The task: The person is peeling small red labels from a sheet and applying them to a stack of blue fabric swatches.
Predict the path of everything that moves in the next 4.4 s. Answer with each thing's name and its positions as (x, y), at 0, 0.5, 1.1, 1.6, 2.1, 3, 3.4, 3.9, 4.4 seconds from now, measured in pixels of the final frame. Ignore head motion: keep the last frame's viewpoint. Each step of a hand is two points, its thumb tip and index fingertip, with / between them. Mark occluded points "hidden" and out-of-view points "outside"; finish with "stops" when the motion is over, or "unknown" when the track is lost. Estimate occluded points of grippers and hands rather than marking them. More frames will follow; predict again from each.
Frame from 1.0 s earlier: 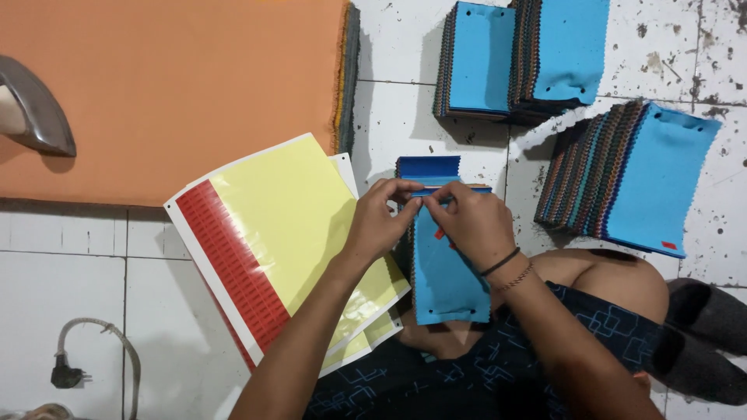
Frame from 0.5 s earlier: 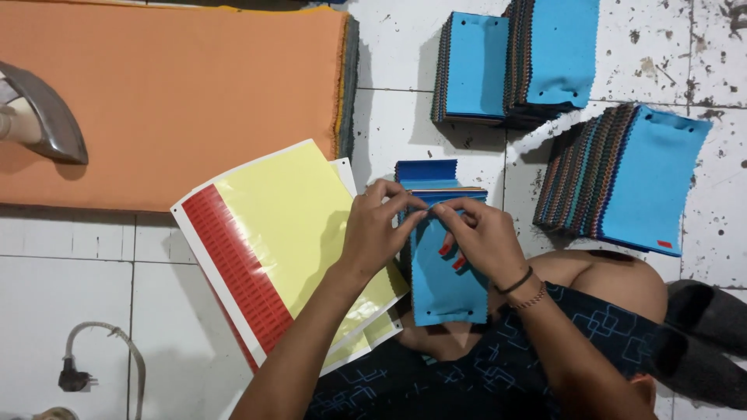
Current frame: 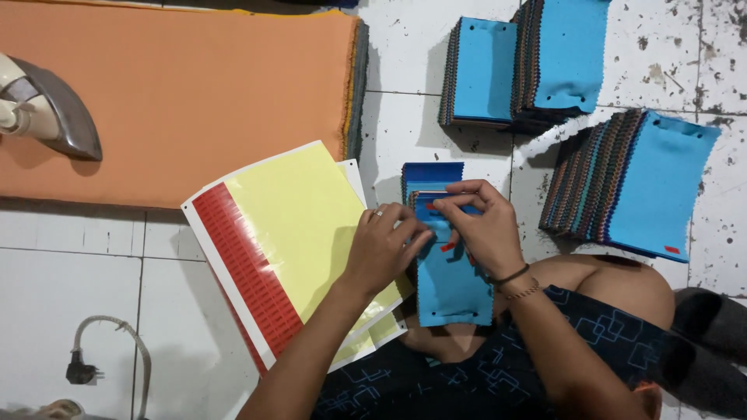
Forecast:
small red label: (448, 246) (443, 245) (447, 255) (433, 211) hidden hidden hidden hidden hidden
small red label: hidden hidden hidden (446, 249) (456, 252) (469, 256) (432, 206) (432, 205) (436, 210)
left hand: (429, 233)/(420, 230) (427, 230)/(423, 207) (426, 216)/(424, 206) (439, 258)/(427, 249) (429, 235)/(425, 207) (428, 236)/(431, 230) (436, 242)/(429, 237) (431, 234)/(428, 206) (430, 211)/(427, 196)
right hand: (439, 203)/(449, 190) (434, 204)/(445, 192) (443, 214)/(452, 194) (447, 208)/(456, 181) (435, 203)/(440, 174) (470, 208)/(483, 182) (443, 206)/(461, 181) (441, 205)/(446, 183) (449, 210)/(460, 184)

